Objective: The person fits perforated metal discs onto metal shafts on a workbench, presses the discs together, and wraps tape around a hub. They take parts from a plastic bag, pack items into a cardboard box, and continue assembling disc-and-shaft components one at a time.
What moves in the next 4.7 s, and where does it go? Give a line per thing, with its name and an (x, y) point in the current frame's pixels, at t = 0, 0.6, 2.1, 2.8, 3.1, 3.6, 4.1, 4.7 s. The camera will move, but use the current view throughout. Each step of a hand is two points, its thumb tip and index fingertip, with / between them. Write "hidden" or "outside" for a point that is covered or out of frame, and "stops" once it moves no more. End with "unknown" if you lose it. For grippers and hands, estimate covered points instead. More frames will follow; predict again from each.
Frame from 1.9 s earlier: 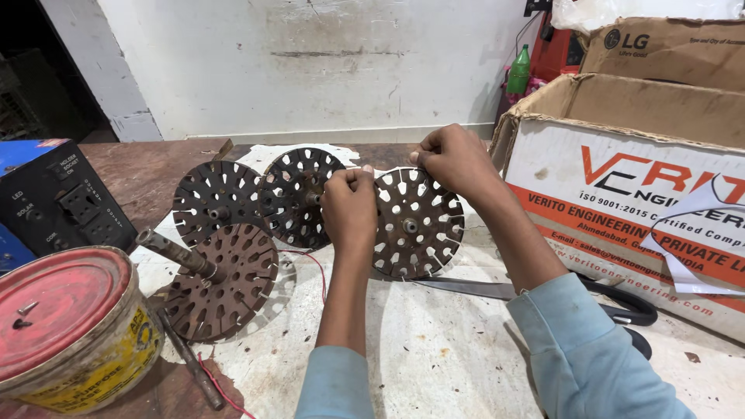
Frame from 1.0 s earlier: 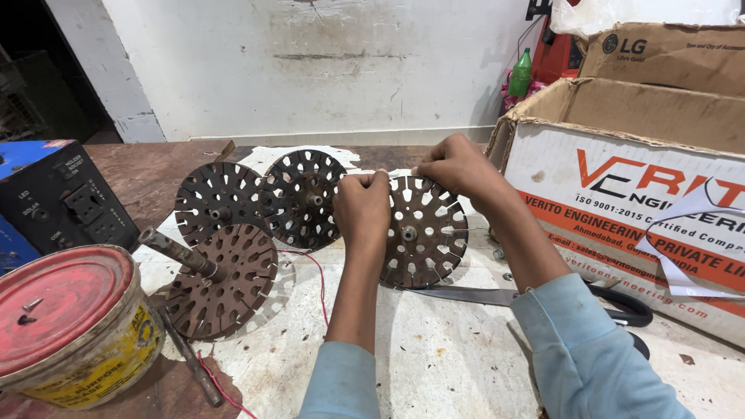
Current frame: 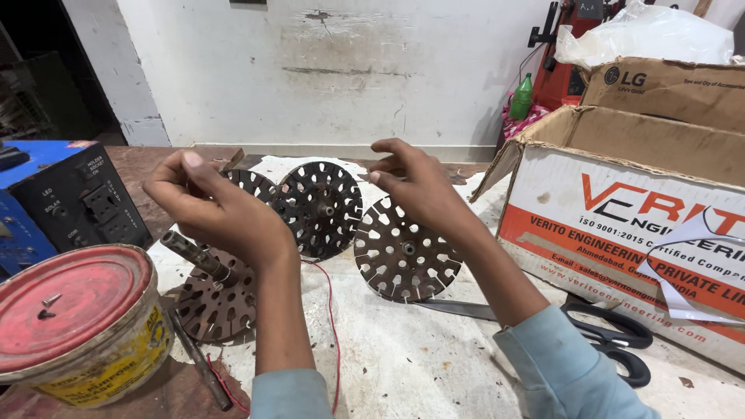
left hand: (184, 157)/(196, 163) (297, 163)/(235, 128) (409, 224)/(388, 182) (366, 229)/(356, 206) (369, 215)/(361, 194) (381, 229)/(371, 197) (383, 209)/(367, 198) (439, 148)/(419, 132)
right hand: (371, 177)/(376, 151) (425, 153)/(421, 140) (387, 197)/(389, 183) (351, 208)/(353, 201) (348, 213)/(354, 199) (358, 217)/(368, 188) (374, 195)/(379, 177) (448, 158)/(451, 148)

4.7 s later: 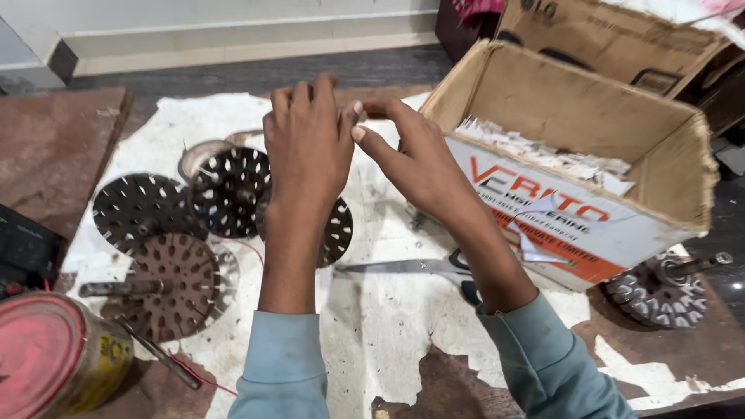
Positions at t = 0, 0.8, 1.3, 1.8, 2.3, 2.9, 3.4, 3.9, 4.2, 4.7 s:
brown LG cardboard box: (605, 47) (605, 47) (605, 47) (605, 47) (605, 47) (605, 47) (599, 45) (558, 18) outside outside
left hand: (354, 109)/(330, 87) (573, 7)/outside (600, 2)/outside (592, 17)/outside (600, 0)/outside (556, 0)/outside (558, 2)/outside outside outside outside
right hand: (362, 136)/(367, 111) (564, 40)/(594, 8) (612, 40)/(629, 24) (583, 16)/outside (587, 23)/outside (599, 11)/outside outside outside outside outside

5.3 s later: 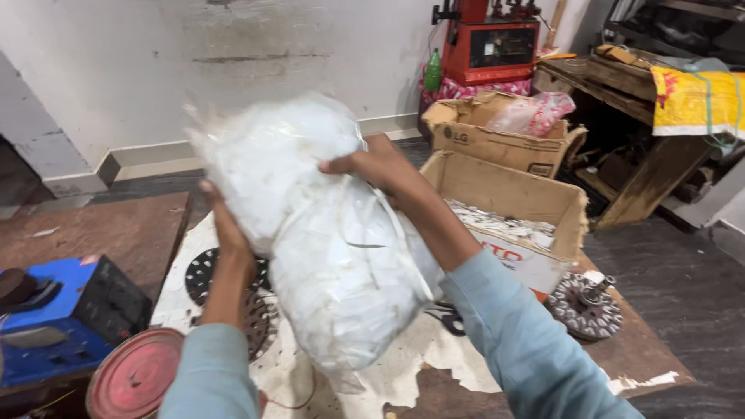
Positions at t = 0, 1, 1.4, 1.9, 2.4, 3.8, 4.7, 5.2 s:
tied clear plastic bag bundle of white pieces: (320, 227) (396, 252) (385, 234) stops
white and orange Verito cardboard box: (506, 227) (506, 227) (506, 227) (516, 236) (510, 235) (583, 168) (567, 169) (569, 153)
left hand: (205, 185)/(223, 176) (419, 188)/(389, 163) (449, 177)/(422, 170) (457, 205)/(433, 194) (422, 204)/(410, 194) (442, 127)/(414, 127) (461, 119)/(444, 115) (461, 108)/(447, 103)
right hand: (328, 169)/(337, 157) (414, 238)/(431, 236) (467, 165)/(480, 156) (572, 214)/(592, 215) (584, 231)/(595, 228) (702, 126)/(714, 124) (656, 134)/(675, 116) (665, 118)/(686, 94)

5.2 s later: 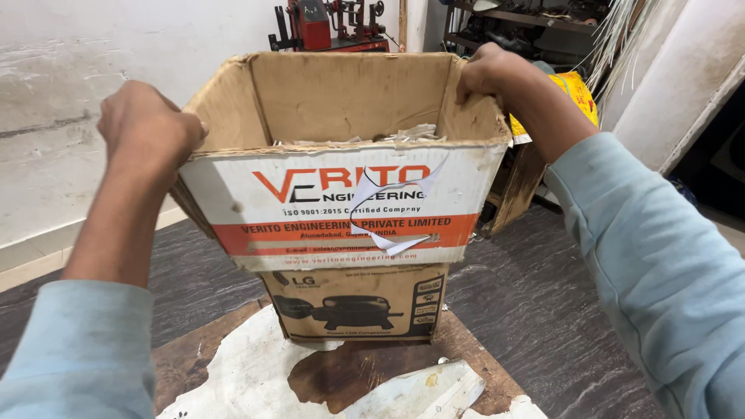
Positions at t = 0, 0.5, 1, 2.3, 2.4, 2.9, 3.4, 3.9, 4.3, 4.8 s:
white and orange Verito cardboard box: (343, 169) (350, 190) (337, 187) (329, 204) (329, 202) (345, 190) (475, 62) hidden hidden hidden
brown LG cardboard box: (359, 300) (359, 300) (359, 300) (351, 324) (351, 325) (336, 322) (448, 295) hidden hidden hidden
left hand: (201, 134)/(180, 131) (219, 133)/(207, 144) (216, 193)/(258, 197) (224, 273)/(251, 260) (220, 274)/(247, 261) (207, 242)/(235, 231) (256, 144)/(291, 133) outside unknown
right hand: (455, 101)/(470, 73) (442, 115)/(464, 106) (465, 133)/(428, 146) (438, 245)/(422, 245) (436, 248)/(422, 246) (441, 251)/(427, 244) (620, 162)/(583, 148) unknown

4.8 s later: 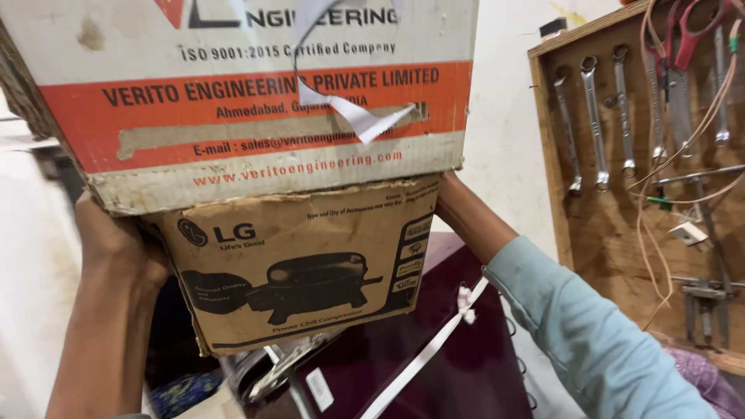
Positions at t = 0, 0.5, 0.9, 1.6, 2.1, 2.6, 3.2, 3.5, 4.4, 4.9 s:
white and orange Verito cardboard box: (256, 87) (292, 118) (252, 140) (273, 166) (269, 179) (254, 217) hidden hidden hidden hidden
brown LG cardboard box: (303, 262) (334, 266) (319, 262) (317, 254) (309, 258) (309, 276) hidden hidden hidden hidden
left hand: (134, 167)/(169, 146) (212, 195)/(232, 184) (193, 218)/(217, 205) (168, 214)/(194, 221) (121, 257)/(131, 283) unknown
right hand: (417, 136)/(384, 150) (419, 143)/(391, 158) (379, 129)/(350, 146) (364, 141)/(343, 160) (336, 148)/(358, 121) outside unknown

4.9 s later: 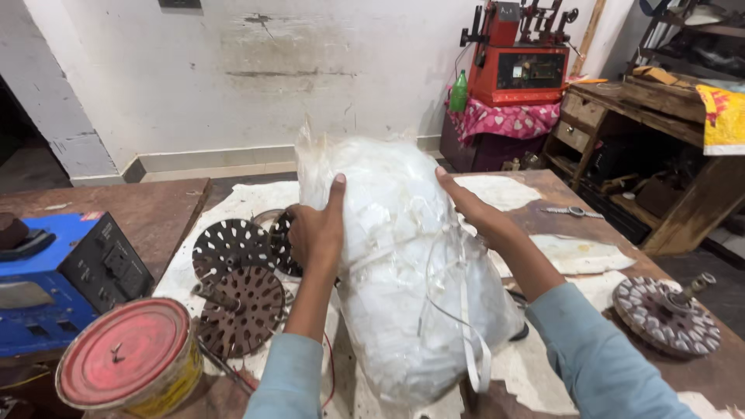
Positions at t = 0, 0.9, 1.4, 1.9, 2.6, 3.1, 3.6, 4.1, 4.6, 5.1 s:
tied clear plastic bag bundle of white pieces: (402, 256) (515, 127) (523, 194) (489, 228) (492, 226) (496, 222) (489, 229) (507, 226) (516, 218) (513, 217)
left hand: (345, 179)/(302, 210) (452, 50)/(426, 90) (475, 140)/(453, 170) (448, 193)/(438, 228) (434, 218)/(436, 252) (420, 186)/(400, 191) (440, 202)/(393, 214) (478, 251)/(422, 226) (496, 305)/(444, 245) (474, 307)/(443, 269)
right hand: (440, 174)/(446, 190) (583, 36)/(551, 88) (553, 135)/(544, 180) (508, 177)/(527, 205) (475, 187)/(486, 189) (482, 206)/(472, 184) (490, 193)/(479, 188) (499, 200)/(483, 192) (493, 301)/(486, 262) (490, 304)/(482, 293)

